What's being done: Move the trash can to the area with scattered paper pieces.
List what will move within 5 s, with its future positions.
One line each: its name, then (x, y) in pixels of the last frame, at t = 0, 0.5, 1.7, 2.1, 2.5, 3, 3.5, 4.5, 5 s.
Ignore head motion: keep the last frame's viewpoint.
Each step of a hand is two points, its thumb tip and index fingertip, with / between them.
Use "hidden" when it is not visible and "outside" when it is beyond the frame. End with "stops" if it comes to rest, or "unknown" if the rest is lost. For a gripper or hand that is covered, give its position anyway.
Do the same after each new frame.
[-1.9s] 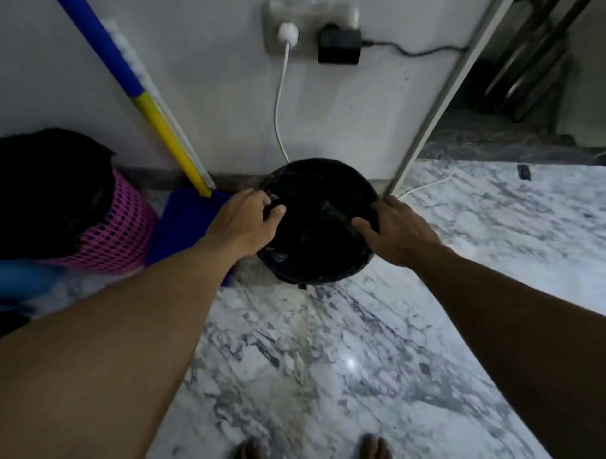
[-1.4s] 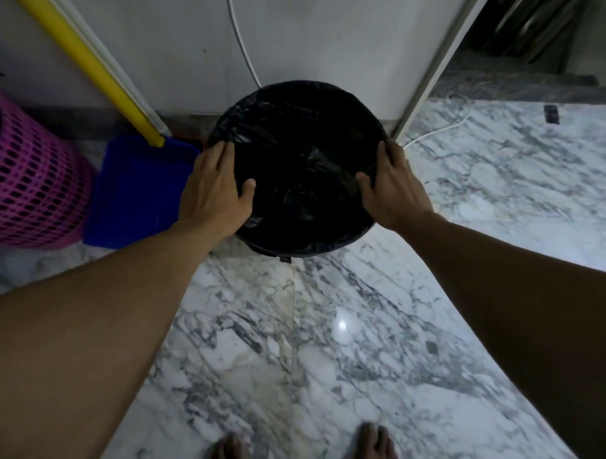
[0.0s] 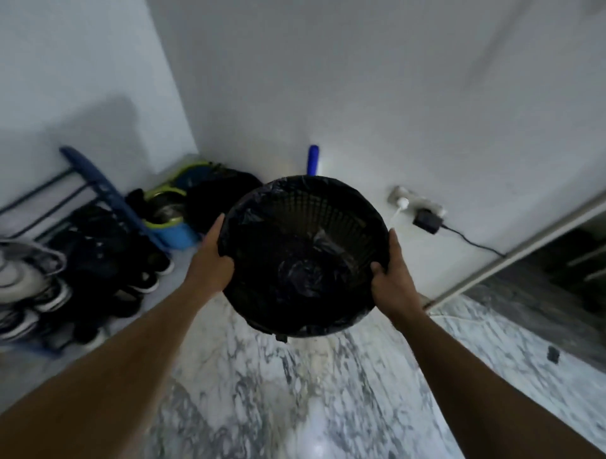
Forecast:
black trash can with liner: (303, 256) outside hidden hidden hidden hidden hidden hidden hidden
left hand: (231, 256)/(221, 215) outside unknown
right hand: (375, 264)/(392, 228) outside/(20, 49) unknown

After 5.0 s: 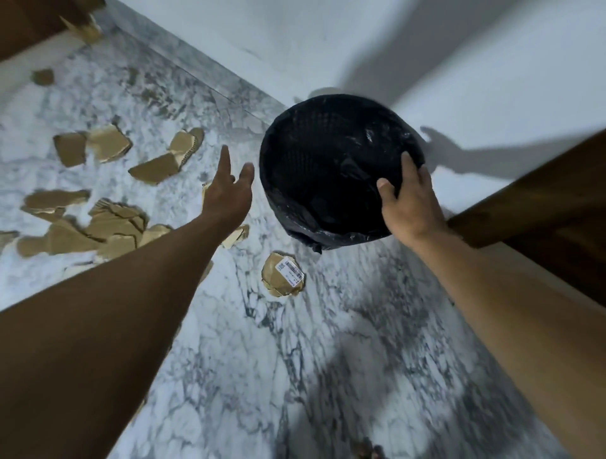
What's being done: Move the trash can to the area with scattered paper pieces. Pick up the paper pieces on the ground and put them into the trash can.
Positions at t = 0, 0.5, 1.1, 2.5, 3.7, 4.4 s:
black trash can with liner: (336, 172) (331, 190) stops
bunch of torn cardboard pieces: (116, 230) (116, 230) (133, 239) (123, 216) (109, 241) (129, 147)
left hand: (248, 161)/(223, 143) (157, 325)/(115, 300) (147, 273)/(89, 243) (101, 226)/(61, 222) (83, 240)/(56, 247) (106, 120)/(32, 87)
right hand: (383, 176)/(406, 152) (237, 289)/(250, 258) (198, 215)/(214, 184) (106, 186)/(107, 156) (102, 230)/(111, 206) (148, 107)/(171, 61)

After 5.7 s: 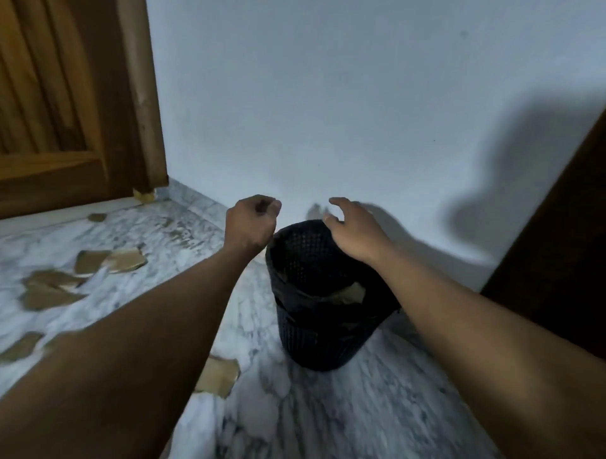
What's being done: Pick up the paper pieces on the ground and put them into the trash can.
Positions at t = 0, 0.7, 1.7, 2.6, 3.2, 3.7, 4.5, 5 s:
bunch of cardboard pieces with barcode label: hidden (135, 388) outside outside outside (3, 309) (363, 198) (350, 295)
left hand: (277, 201)/(279, 205) (72, 414)/(33, 383) outside outside outside outside (334, 207)/(325, 173) (271, 231)/(269, 223)
right hand: (326, 212)/(330, 197) (149, 439)/(169, 368) (19, 346)/(64, 317) outside outside (9, 282)/(49, 239) (375, 184)/(397, 157) (333, 209)/(342, 197)

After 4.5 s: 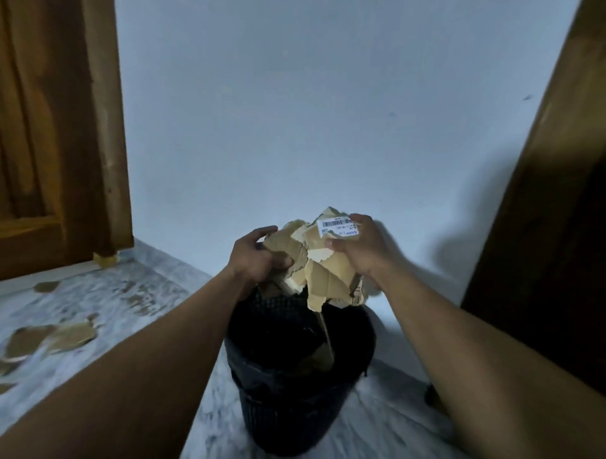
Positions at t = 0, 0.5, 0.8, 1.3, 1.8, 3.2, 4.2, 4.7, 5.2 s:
bunch of cardboard pieces with barcode label: (314, 260) (309, 364) hidden hidden hidden hidden hidden hidden hidden
left hand: (288, 271)/(278, 237) (224, 299)/(222, 291) (67, 443)/(49, 422) outside outside outside outside outside outside
right hand: (326, 245)/(345, 218) (286, 272)/(297, 259) (147, 332)/(175, 297) outside outside outside outside outside outside

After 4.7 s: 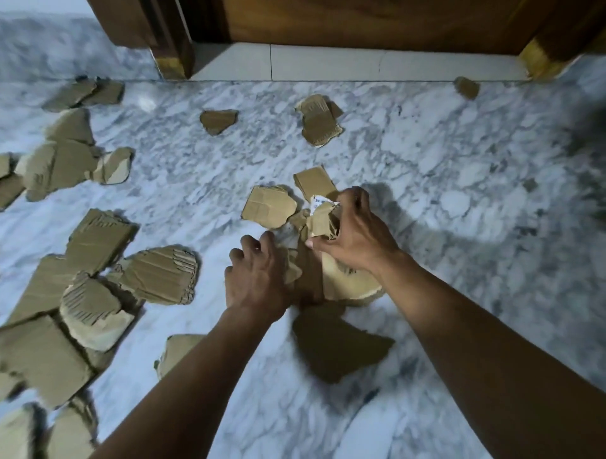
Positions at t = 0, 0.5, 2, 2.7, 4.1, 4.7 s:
stack of torn cardboard pieces: (333, 241) (329, 236) (386, 307) (400, 322) hidden outside
small handful of cardboard pieces: (281, 263) (280, 249) (320, 277) (311, 367) hidden hidden
left hand: (307, 286)/(268, 239) (303, 263)/(261, 204) (339, 289)/(306, 270) (317, 390)/(308, 344) unknown
right hand: (306, 243)/(335, 204) (301, 232)/(324, 211) (374, 292)/(409, 273) (389, 321)/(416, 302) unknown

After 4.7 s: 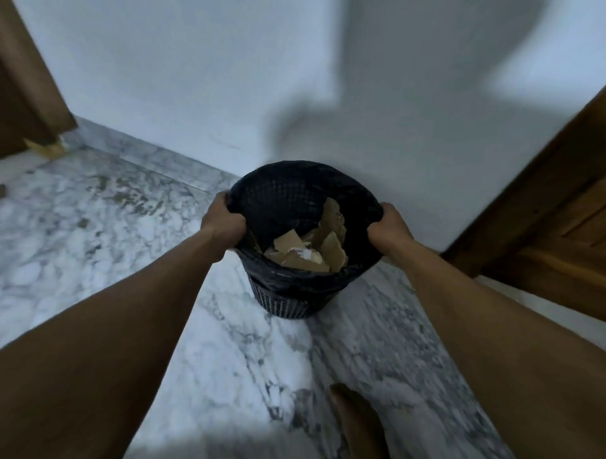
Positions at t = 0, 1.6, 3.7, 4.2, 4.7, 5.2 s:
black trash can with liner: (303, 237) outside outside outside outside hidden
left hand: (234, 226)/(234, 194) outside unknown
right hand: (365, 222)/(373, 208) outside unknown

